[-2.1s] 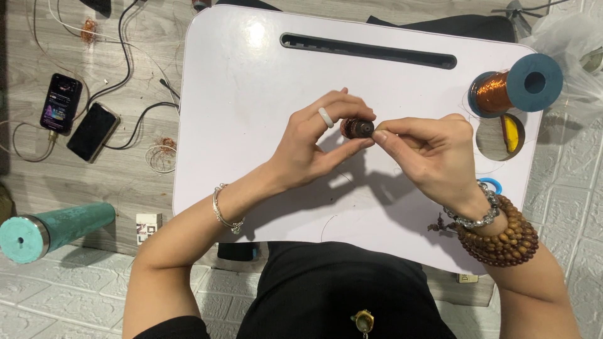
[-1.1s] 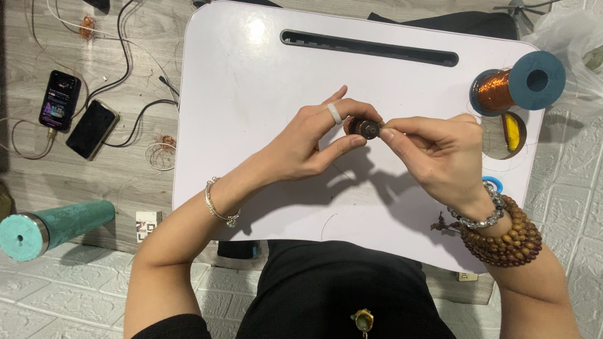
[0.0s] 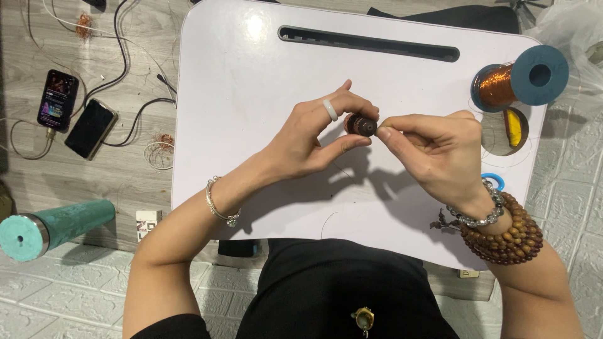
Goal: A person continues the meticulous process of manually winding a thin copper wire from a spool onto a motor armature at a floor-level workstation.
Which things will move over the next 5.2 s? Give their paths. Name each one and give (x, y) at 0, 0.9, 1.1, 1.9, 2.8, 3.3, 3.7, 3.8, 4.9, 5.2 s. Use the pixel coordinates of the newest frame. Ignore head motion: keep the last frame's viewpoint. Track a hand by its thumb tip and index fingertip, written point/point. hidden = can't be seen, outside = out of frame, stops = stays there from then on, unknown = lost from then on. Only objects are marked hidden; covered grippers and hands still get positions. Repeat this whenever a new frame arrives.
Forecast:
left hand: (370, 141)/(379, 115) (369, 141)/(381, 119) (365, 137)/(382, 118) (367, 139)/(384, 120) (373, 139)/(384, 113) (371, 137)/(388, 118) (370, 136)/(386, 117) (371, 136)/(388, 117) (382, 144)/(384, 108) (375, 134)/(386, 110)

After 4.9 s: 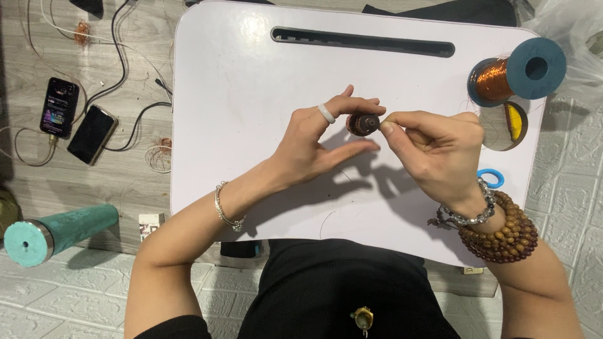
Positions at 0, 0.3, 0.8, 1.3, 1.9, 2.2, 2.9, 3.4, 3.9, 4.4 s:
thin copper wire strand: (380, 125) (379, 124) (376, 125) (375, 123) (393, 124) (400, 120) (412, 120) (427, 127) (416, 148) (417, 146)
left hand: (377, 144)/(378, 108) (370, 135)/(380, 110) (361, 132)/(377, 108) (363, 127)/(379, 113) (363, 129)/(382, 122) (362, 127)/(381, 120) (367, 130)/(383, 124) (365, 123)/(379, 120) (366, 120)/(378, 117) (358, 120)/(373, 119)
right hand: (388, 122)/(382, 129) (388, 122)/(381, 130) (385, 122)/(379, 129) (381, 123)/(376, 130) (404, 121)/(400, 132) (421, 116)/(415, 126) (447, 115)/(441, 126) (506, 126)/(510, 91) (526, 164)/(516, 151) (469, 150)/(462, 125)

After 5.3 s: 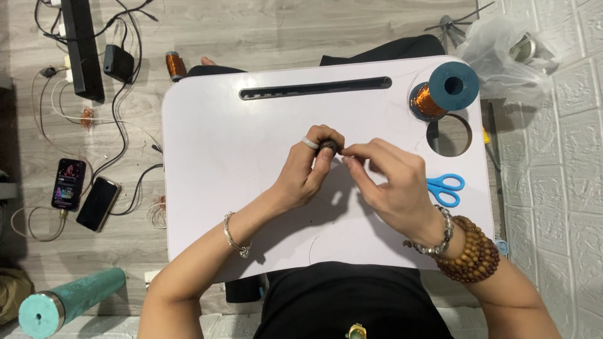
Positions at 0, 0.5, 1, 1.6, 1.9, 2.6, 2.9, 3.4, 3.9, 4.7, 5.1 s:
copper-wound motor armature: (328, 147) (330, 158) (326, 162) (327, 186) (328, 187) (327, 190) (325, 192) (325, 194) (325, 195) (328, 200) (329, 200)
thin copper wire strand: (342, 154) (344, 155) (348, 157) (359, 174) (363, 175) (359, 178) (357, 181) (358, 185) (358, 188) (360, 192) (360, 194)
left hand: (327, 146)/(341, 142) (341, 171)/(341, 149) (342, 167)/(343, 147) (353, 196)/(342, 163) (354, 195)/(348, 165) (340, 190)/(343, 181) (339, 190)/(340, 184) (339, 193)/(341, 185) (340, 195)/(344, 186) (342, 199)/(345, 191) (341, 202)/(345, 193)
right hand: (346, 158)/(342, 154) (349, 153)/(348, 155) (351, 158)/(353, 159) (362, 174)/(367, 179) (364, 177)/(369, 181) (359, 181)/(364, 185) (357, 184)/(364, 188) (359, 189)/(365, 191) (359, 191)/(366, 193) (359, 190)/(367, 191) (360, 196)/(369, 195)

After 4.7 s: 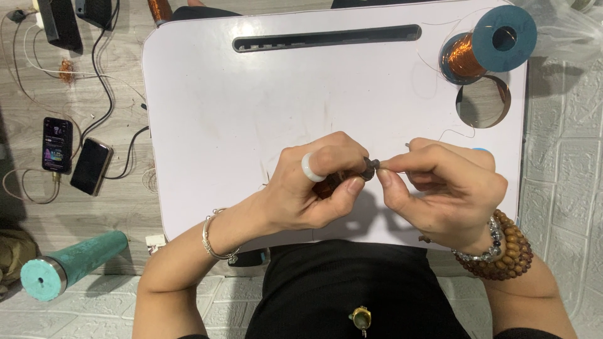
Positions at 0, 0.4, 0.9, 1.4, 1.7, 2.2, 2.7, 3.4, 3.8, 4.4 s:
copper-wound motor armature: (341, 178) (342, 179) (344, 189) (350, 165) (350, 156) (340, 158) (347, 146) (331, 149) stops
thin copper wire strand: (379, 168) (379, 171) (380, 179) (381, 167) (374, 159) (370, 155) (367, 146) (348, 157) (346, 156) (350, 150)
left hand: (358, 177)/(363, 168) (358, 182)/(363, 171) (371, 205)/(362, 175) (367, 179)/(375, 153) (354, 157)/(370, 143) (359, 163)/(370, 139) (357, 153)/(365, 130) (342, 162)/(354, 145) (337, 162)/(347, 146) (332, 148)/(352, 138)
right hand: (378, 166)/(388, 167) (378, 173)/(389, 172) (380, 182)/(393, 182) (380, 172)/(391, 173) (374, 162)/(384, 169) (370, 159)/(379, 165) (368, 149)/(378, 158) (349, 161)/(354, 164) (349, 160)/(352, 164) (349, 153)/(355, 159)

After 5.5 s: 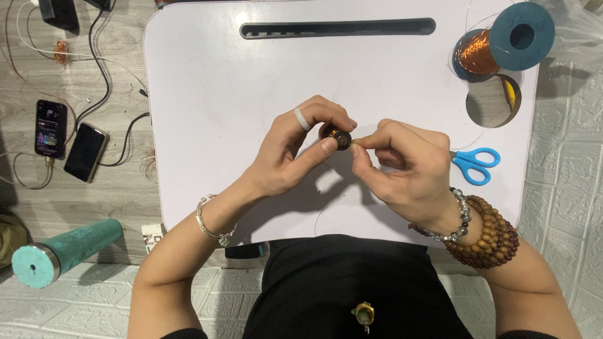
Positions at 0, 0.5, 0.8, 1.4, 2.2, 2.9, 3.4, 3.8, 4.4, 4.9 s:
thin copper wire strand: (352, 142) (351, 144) (352, 144) (351, 139) (381, 138) (384, 135) (383, 135) (385, 123) (393, 118) (365, 137)
left hand: (336, 142)/(350, 129) (343, 145)/(361, 130) (339, 144)/(362, 132) (342, 141)/(362, 132) (341, 126)/(348, 130) (348, 127)/(354, 129) (354, 133)/(360, 130) (356, 136)/(364, 129) (354, 136)/(357, 128) (360, 142)/(365, 128)
right hand: (355, 146)/(359, 150) (351, 149)/(356, 152) (353, 148)/(358, 151) (352, 143)/(353, 145) (413, 146)/(412, 133) (415, 135)/(425, 136) (407, 131)/(415, 140) (405, 122)/(412, 125) (420, 106)/(429, 102) (372, 141)/(373, 135)

